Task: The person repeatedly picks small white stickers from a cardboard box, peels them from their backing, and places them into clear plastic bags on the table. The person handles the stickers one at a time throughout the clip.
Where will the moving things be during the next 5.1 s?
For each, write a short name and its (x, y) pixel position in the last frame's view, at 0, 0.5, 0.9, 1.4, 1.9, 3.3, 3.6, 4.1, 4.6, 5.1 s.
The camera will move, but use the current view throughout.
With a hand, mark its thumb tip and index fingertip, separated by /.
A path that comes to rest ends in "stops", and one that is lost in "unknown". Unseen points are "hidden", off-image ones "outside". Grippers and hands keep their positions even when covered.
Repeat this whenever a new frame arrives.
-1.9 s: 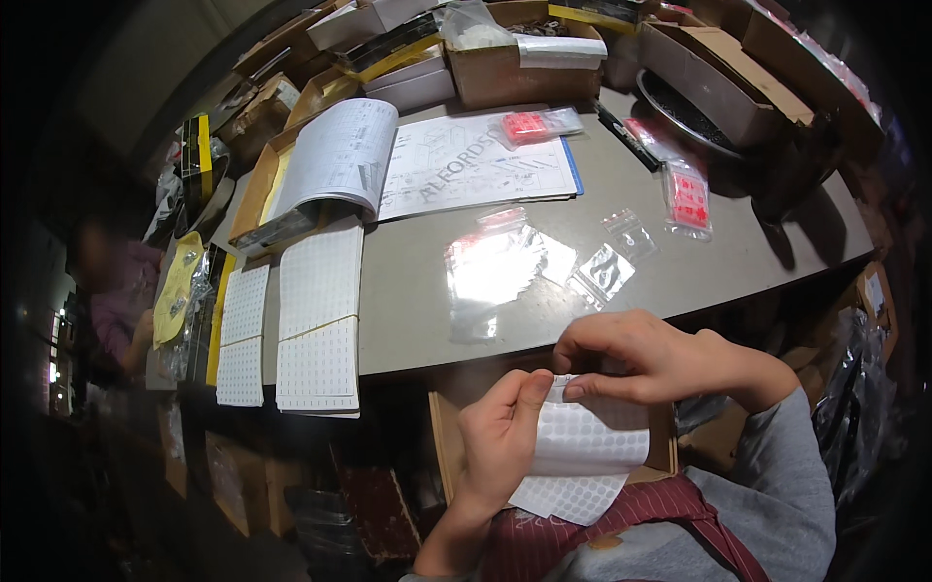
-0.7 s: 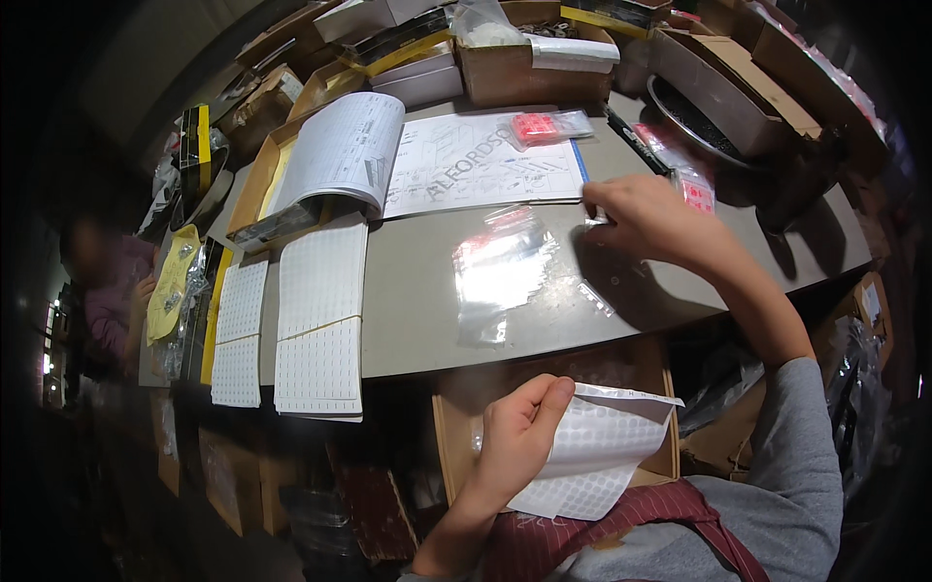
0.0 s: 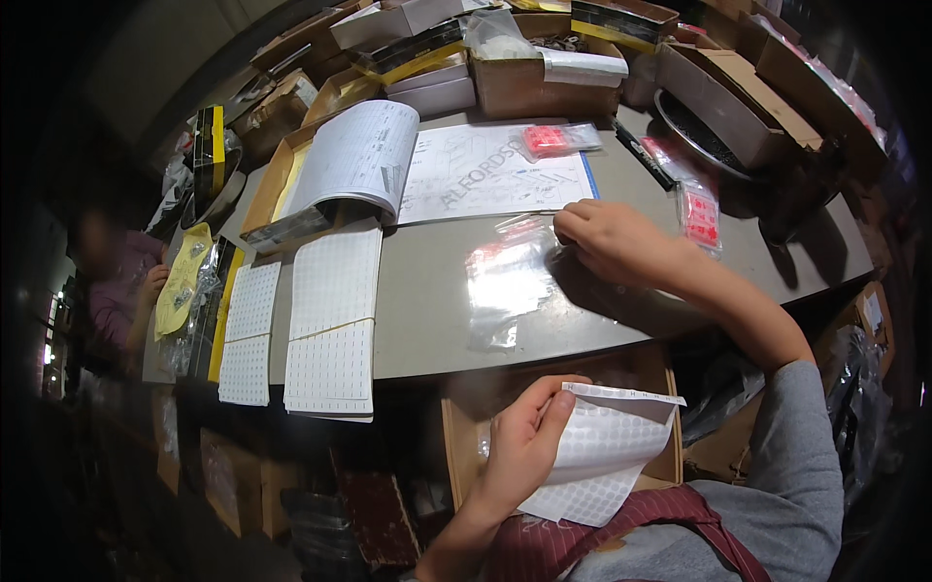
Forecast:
white sticker sheet: (609, 431) (603, 433) (602, 438) (608, 435) (606, 433) (580, 427) (586, 425) stops
small clear plastic bag: (562, 247) (640, 239) (640, 239) (640, 239) (640, 239) (640, 239) (640, 239) (640, 239) (640, 239) hidden
small clear plastic bag: hidden hidden hidden (537, 261) (532, 242) (599, 248) (599, 248) (599, 248) (599, 248) (578, 235)
left hand: (568, 391)/(581, 385) (562, 386)/(560, 392) (560, 388)/(566, 399) (562, 385)/(567, 396) (559, 387)/(565, 396) (524, 380)/(534, 381) (529, 381)/(537, 382) (537, 380)/(547, 386) (527, 375)/(536, 384) (533, 382)/(541, 387)
right hand: (571, 248)/(571, 232) (602, 362)/(590, 329) (600, 403)/(579, 381) (549, 281)/(546, 262) (540, 237)/(534, 215) (624, 365)/(623, 339) (625, 407)/(622, 377) (635, 402)/(626, 380) (628, 392)/(607, 378) (570, 253)/(576, 211)

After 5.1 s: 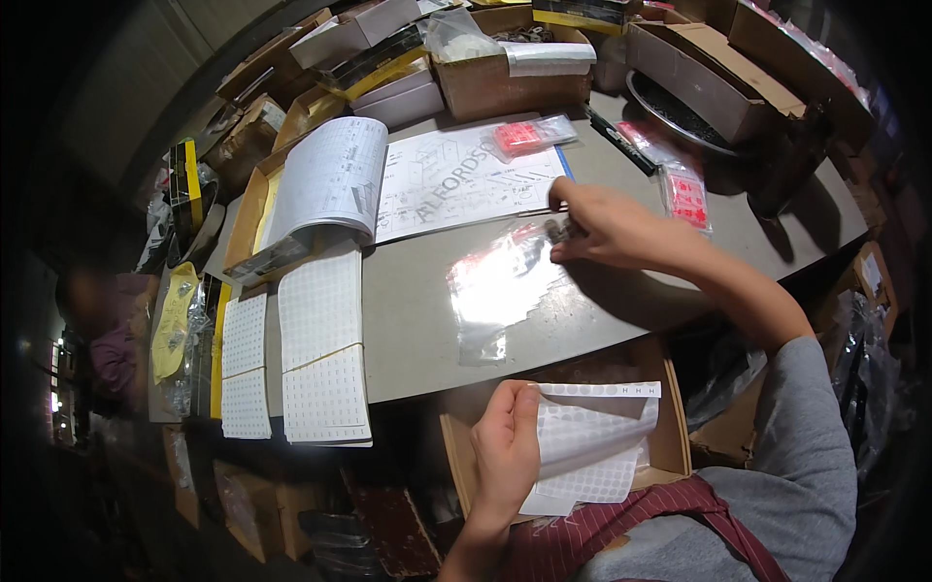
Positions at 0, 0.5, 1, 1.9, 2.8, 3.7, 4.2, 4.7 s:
white sticker sheet: (588, 425) (599, 429) (602, 431) (556, 432) (546, 429) (583, 418) (575, 406) (574, 406)
left hand: (529, 389)/(538, 392) (540, 389)/(548, 394) (545, 391)/(553, 394) (481, 402)/(494, 404) (486, 398)/(488, 393) (549, 376)/(549, 366) (547, 360)/(542, 360) (550, 364)/(543, 360)
right hand: (556, 252)/(557, 208) (572, 248)/(576, 231) (566, 256)/(561, 236) (611, 408)/(604, 380) (592, 387)/(578, 366) (603, 376)/(593, 358) (570, 261)/(563, 249) (562, 258)/(564, 241)

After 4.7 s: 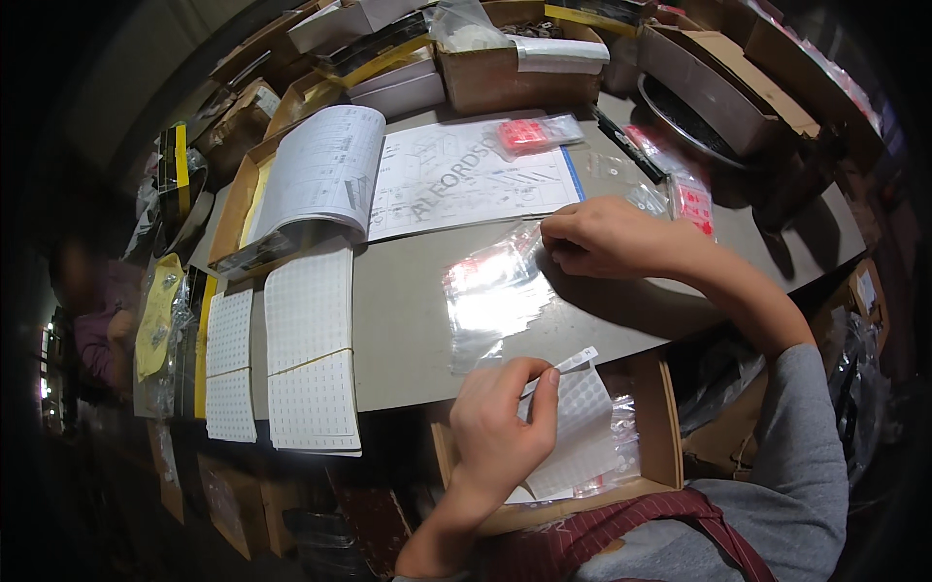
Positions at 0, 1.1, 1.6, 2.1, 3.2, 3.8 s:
white sticker sheet: (574, 422) (576, 425) (578, 427) (579, 421) (421, 327) (431, 213)
left hand: (550, 377)/(542, 372) (552, 377)/(550, 369) (551, 376)/(546, 369) (551, 371)/(546, 365) (326, 420)/(316, 387) (492, 437)/(488, 420)
right hand: (564, 265)/(568, 246) (579, 252)/(569, 239) (617, 371)/(590, 346) (587, 292)/(578, 273) (568, 291)/(533, 274) (605, 424)/(549, 424)

